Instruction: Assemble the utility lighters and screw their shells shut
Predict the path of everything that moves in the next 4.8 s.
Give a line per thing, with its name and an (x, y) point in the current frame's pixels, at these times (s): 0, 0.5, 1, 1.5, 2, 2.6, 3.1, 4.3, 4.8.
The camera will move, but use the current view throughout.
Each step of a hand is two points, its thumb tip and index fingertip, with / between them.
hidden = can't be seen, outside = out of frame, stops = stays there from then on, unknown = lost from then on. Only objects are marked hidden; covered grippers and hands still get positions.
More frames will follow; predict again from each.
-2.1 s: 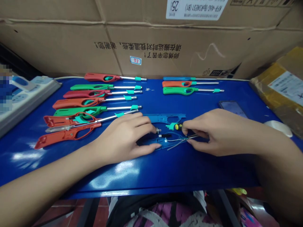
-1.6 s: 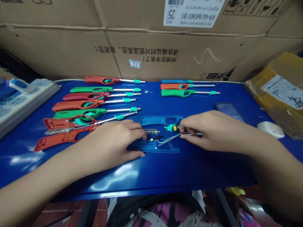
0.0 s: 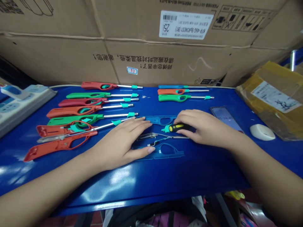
blue lighter shell half (base): (155, 152) (155, 152) (155, 152) (155, 152) (158, 165) (153, 148) (146, 145) stops
metal lighter nozzle tube with wires and igniter: (182, 137) (182, 137) (182, 137) (182, 137) (184, 139) (187, 133) (189, 141) (177, 141) (178, 139)
left hand: (154, 150)/(154, 126) (146, 140)/(150, 140) (141, 136)/(149, 136) (151, 147)/(153, 142) (155, 178)/(147, 148) (146, 155)/(144, 142) (144, 151)/(144, 138) (148, 149)/(148, 140) (148, 151)/(149, 139)
right hand: (179, 130)/(175, 127) (171, 131)/(170, 128) (172, 133)/(164, 134) (172, 127)/(167, 126) (181, 140)/(183, 141) (182, 136)/(183, 135) (185, 144)/(182, 143) (178, 141)/(181, 142) (175, 143)/(175, 142)

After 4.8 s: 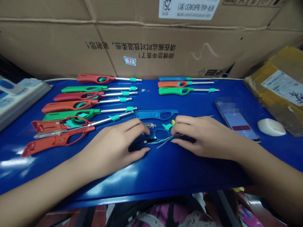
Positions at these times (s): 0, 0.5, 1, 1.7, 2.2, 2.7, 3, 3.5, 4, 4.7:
blue lighter shell half (base): (146, 140) (146, 141) (145, 141) (145, 141) (147, 140) (149, 140) (149, 140) (150, 141) stops
green plastic trigger: (167, 127) (167, 127) (167, 127) (167, 127) (167, 127) (168, 126) (168, 125) (168, 127) (163, 133) (160, 137)
metal lighter nozzle tube with wires and igniter: (179, 135) (177, 138) (178, 140) (178, 141) (190, 139) stops
left hand: (147, 147)/(148, 135) (148, 145)/(150, 140) (147, 144)/(149, 141) (148, 143)/(153, 137) (150, 141)/(156, 137) (149, 140)/(159, 135) (150, 140)/(158, 134) (152, 138)/(156, 134) (152, 137)/(155, 133) (154, 139)/(158, 136)
right hand: (176, 139)/(176, 138) (174, 140)/(170, 141) (170, 143)/(175, 144) (170, 144)/(170, 145) (176, 125)/(169, 123) (172, 126)/(172, 127) (174, 127)/(170, 124) (170, 132)/(160, 128) (167, 136)/(161, 132) (162, 136)/(158, 134)

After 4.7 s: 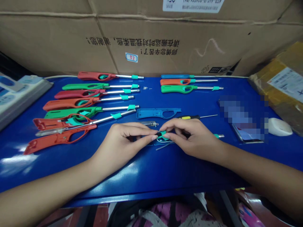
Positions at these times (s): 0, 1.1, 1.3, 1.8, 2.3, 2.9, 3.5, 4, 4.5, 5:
left hand: (157, 138)/(161, 134) (156, 138)/(160, 133) (154, 138)/(159, 137) (153, 141)/(161, 136) (153, 141)/(163, 138) (153, 142)/(165, 139) (155, 141)/(158, 139) stops
right hand: (165, 135)/(160, 133) (168, 140)/(162, 132) (167, 141)/(161, 136) (167, 140)/(161, 137) (169, 141)/(164, 139) (172, 144)/(169, 141) (173, 143)/(169, 141) (171, 143)/(168, 140) (171, 143)/(169, 140) (169, 145)/(165, 139)

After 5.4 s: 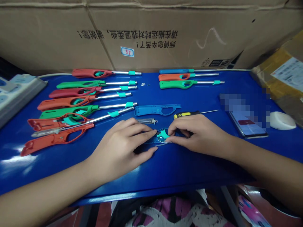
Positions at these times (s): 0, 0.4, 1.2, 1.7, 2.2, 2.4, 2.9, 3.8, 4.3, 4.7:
metal lighter nozzle tube with wires and igniter: hidden hidden hidden (196, 134) (187, 132) (184, 131) (182, 133) (181, 134) (195, 126) (196, 127)
left hand: (155, 147)/(158, 133) (154, 144)/(158, 133) (152, 143)/(159, 134) (153, 144)/(161, 136) (151, 143)/(164, 127) (148, 142)/(165, 131) (147, 144)/(163, 132) (149, 145)/(164, 134) (150, 143)/(159, 133) (152, 145)/(159, 135)
right hand: (167, 140)/(170, 137) (174, 137)/(170, 139) (173, 135)/(173, 139) (170, 136)/(172, 141) (168, 133)/(176, 131) (175, 121)/(180, 125) (178, 137)/(174, 138) (174, 136)/(176, 138) (172, 143)/(168, 143) (169, 141)/(170, 143)

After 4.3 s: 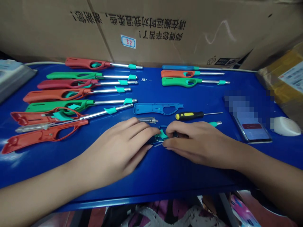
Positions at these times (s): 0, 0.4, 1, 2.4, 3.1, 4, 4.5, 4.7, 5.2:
blue lighter shell half (base): (152, 141) (153, 141) (153, 137) (152, 134) (151, 137) stops
metal lighter nozzle tube with wires and igniter: (199, 129) (200, 130) (185, 132) (194, 127) (194, 126) (191, 129) stops
left hand: (149, 145)/(160, 134) (151, 147)/(159, 136) (147, 144)/(158, 139) (147, 145)/(158, 140) (144, 148)/(162, 139) (143, 147)/(156, 140) stops
right hand: (173, 145)/(168, 145) (170, 143)/(170, 146) (184, 155)/(181, 150) (175, 133)/(175, 137) (177, 133)/(174, 136) (177, 134)/(173, 136) (177, 133)/(174, 137) stops

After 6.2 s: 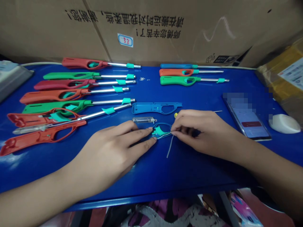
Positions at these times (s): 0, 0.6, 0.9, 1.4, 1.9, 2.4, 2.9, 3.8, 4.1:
clear lighter gas tank: (145, 119) (145, 119) (145, 119) (145, 119) (145, 119) (145, 119) (144, 121) (152, 129) (151, 130)
green plastic trigger: (159, 132) (159, 132) (159, 132) (160, 132) (160, 132) (160, 132) (161, 133) stops
metal lighter nozzle tube with wires and igniter: (189, 127) (190, 128) (190, 131) (190, 131) (190, 131) (190, 131) (193, 132) (195, 131) (200, 129)
left hand: (143, 147)/(156, 139) (145, 147)/(157, 140) (143, 147)/(164, 139) (143, 148)/(163, 140) (143, 148)/(162, 139) (142, 148)/(160, 141) (141, 126)/(142, 119) (145, 134)/(154, 131) (149, 135)/(151, 143)
right hand: (177, 131)/(174, 136) (177, 133)/(174, 139) (179, 136)/(179, 141) (179, 138)/(181, 142) (179, 137)/(181, 142) (179, 139)/(183, 143) (177, 140)/(178, 138) (175, 140)/(178, 138) (172, 143)/(169, 139)

